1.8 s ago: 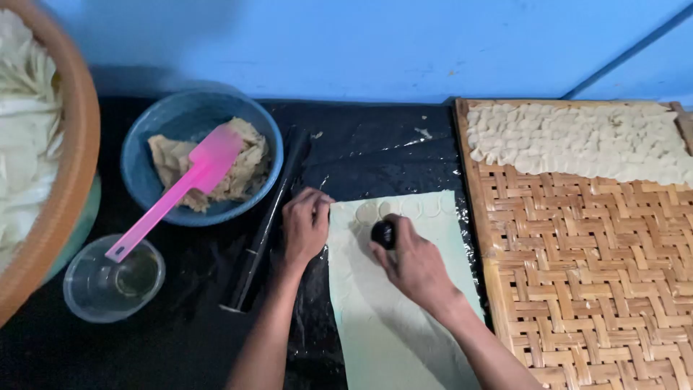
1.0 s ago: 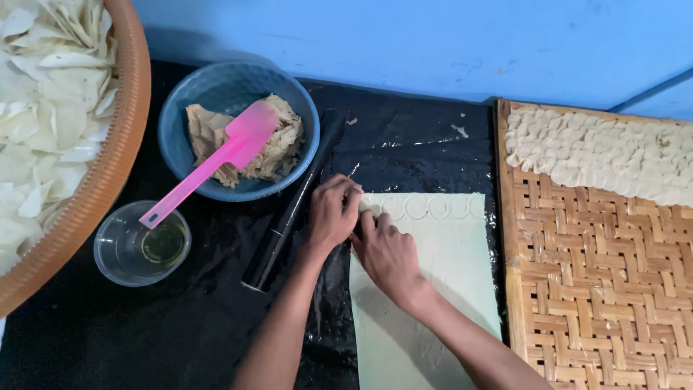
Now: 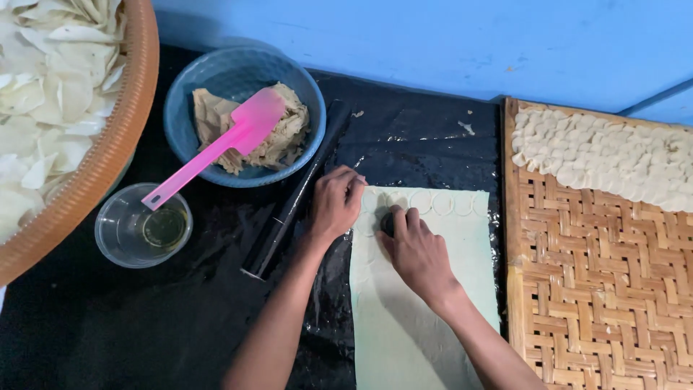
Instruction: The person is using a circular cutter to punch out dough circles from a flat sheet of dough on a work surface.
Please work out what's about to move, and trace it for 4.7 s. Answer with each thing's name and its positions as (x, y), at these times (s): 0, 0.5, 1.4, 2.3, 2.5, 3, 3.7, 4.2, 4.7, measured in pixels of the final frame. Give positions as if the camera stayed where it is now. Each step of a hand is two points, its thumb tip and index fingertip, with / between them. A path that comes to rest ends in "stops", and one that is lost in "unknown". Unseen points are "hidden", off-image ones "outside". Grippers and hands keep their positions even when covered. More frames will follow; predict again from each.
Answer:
small black round cutter: (389, 223) (390, 223) (415, 227) (419, 227) (476, 221) (497, 204) (439, 208) (436, 210) (470, 212)
flat rectangular dough sheet: (424, 290) (424, 290) (424, 290) (424, 290) (424, 290) (423, 278) stops
left hand: (359, 177)/(360, 185) (362, 180)/(363, 186) (360, 181)/(361, 186) (361, 183)/(359, 190) (361, 201)/(359, 200) (369, 183)/(369, 173) (367, 182)/(368, 162) stops
right hand: (379, 235)/(397, 210) (378, 230)/(398, 214) (406, 240)/(426, 223) (409, 232)/(428, 223) (463, 219)/(483, 226) (495, 195)/(501, 202) (428, 216)/(450, 197) (423, 211)/(450, 206) (460, 224)/(473, 199)

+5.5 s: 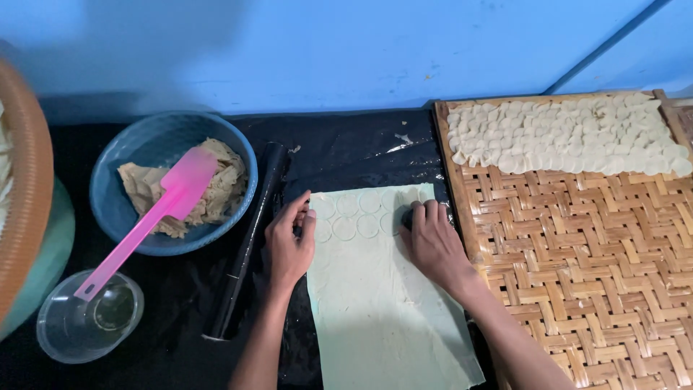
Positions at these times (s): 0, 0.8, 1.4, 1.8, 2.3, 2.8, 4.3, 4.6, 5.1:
small black round cutter: (410, 219) (446, 211) (432, 217) (430, 216) (405, 227) (315, 250) (338, 246) (340, 246) (365, 245)
left hand: (311, 212)/(309, 193) (312, 214)/(309, 195) (314, 215)/(309, 195) (313, 215)/(309, 195) (306, 210)/(305, 191) (286, 203)/(296, 188) (295, 205)/(299, 193) stops
right hand: (402, 228)/(416, 210) (437, 216)/(454, 202) (421, 221)/(442, 210) (421, 223)/(439, 205) (397, 234)/(413, 212) (308, 263)/(323, 239) (330, 253)/(351, 243) (331, 256)/(346, 235) (357, 255)/(371, 232)

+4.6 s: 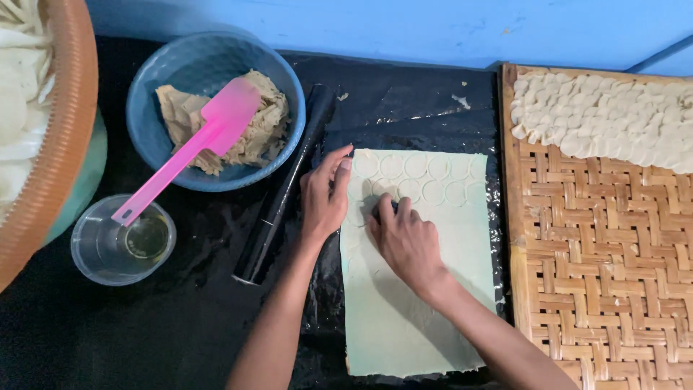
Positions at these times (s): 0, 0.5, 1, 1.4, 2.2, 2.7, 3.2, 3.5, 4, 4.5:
small black round cutter: (381, 211) (410, 215) (405, 217) (406, 217) (443, 223) (432, 219) (432, 221) (465, 218) (458, 222) (456, 221)
right hand: (370, 220)/(389, 201) (401, 224)/(419, 202) (394, 225)/(418, 215) (396, 227)/(415, 212) (435, 234)/(454, 211) (419, 224)/(444, 219) (420, 228)/(441, 220) (456, 222)/(475, 208) (446, 230)/(468, 212) (443, 225)/(470, 213)

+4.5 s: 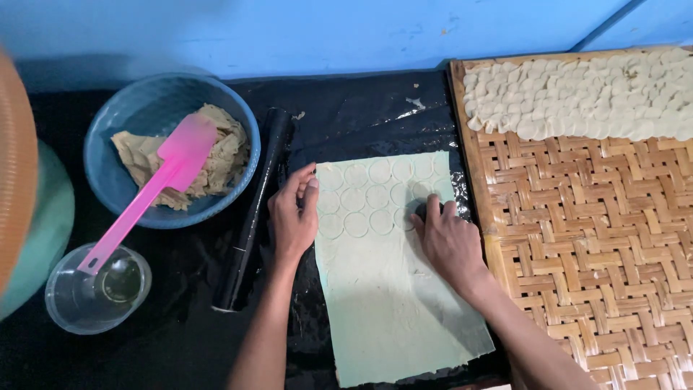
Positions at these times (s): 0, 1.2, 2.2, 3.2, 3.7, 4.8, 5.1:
small black round cutter: (424, 212) (450, 210) (450, 172) (319, 226) (319, 229) (345, 222) (342, 222)
flat rectangular dough sheet: (395, 262) (395, 262) (394, 259) (384, 234) stops
left hand: (314, 181)/(313, 166) (317, 182)/(316, 167) (320, 178)/(317, 165) (303, 164)/(303, 146) stops
right hand: (413, 218)/(436, 202) (437, 214)/(462, 211) (451, 161)/(453, 168) (313, 240)/(328, 216) (312, 240)/(325, 217) (338, 236)/(352, 208) (335, 237)/(349, 213)

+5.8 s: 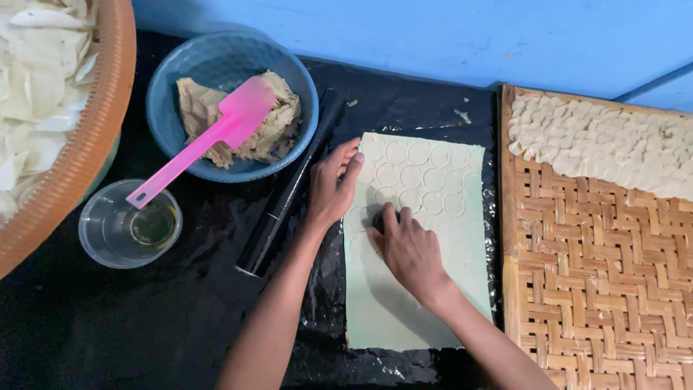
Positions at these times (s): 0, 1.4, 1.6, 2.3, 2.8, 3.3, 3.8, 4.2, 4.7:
small black round cutter: (382, 221) (404, 226) (406, 224) (431, 230) (429, 227) (451, 232) (461, 234) (453, 231) (480, 236)
left hand: (359, 155)/(358, 140) (360, 158)/(359, 142) (360, 157)/(359, 141) (360, 160)/(359, 143) (359, 161)/(359, 143) (353, 167)/(352, 134) (359, 173)/(353, 136) stops
right hand: (370, 231)/(391, 215) (392, 234)/(412, 221) (394, 232)/(416, 218) (422, 241)/(442, 220) (416, 231)/(443, 229) (441, 235)/(460, 226) (448, 243)/(472, 227) (442, 234)/(465, 233) (471, 237)/(494, 236)

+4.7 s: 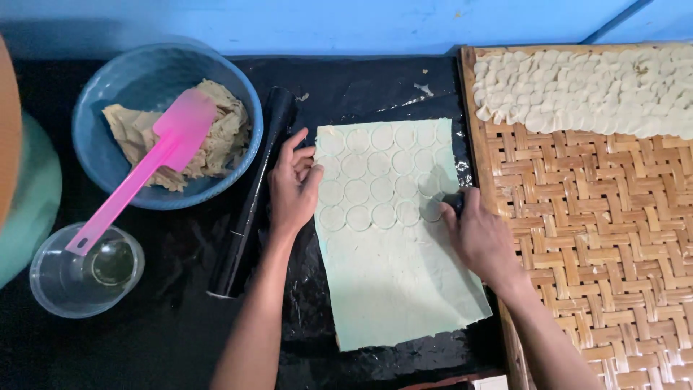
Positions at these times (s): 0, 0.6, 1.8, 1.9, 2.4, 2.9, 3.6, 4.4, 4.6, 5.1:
small black round cutter: (453, 204) (453, 209) (464, 143) (468, 136) (354, 220) (342, 211) (358, 231) (344, 236) (376, 219) (375, 214)
flat rectangular dough sheet: (394, 230) (394, 230) (401, 220) (404, 211) (396, 195) stops
left hand: (320, 167)/(305, 131) (321, 169)/(308, 134) (323, 163)/(302, 138) (319, 148)/(303, 123) (315, 141)/(302, 118) stops
right hand: (443, 207)/(466, 201) (442, 213)/(470, 212) (469, 130)/(462, 154) (478, 125)/(463, 141) (341, 234)/(365, 211) (329, 220)/(355, 208) (348, 244)/(367, 216) (333, 247)/(353, 223) (368, 226)/(384, 206) (372, 231)/(381, 199)

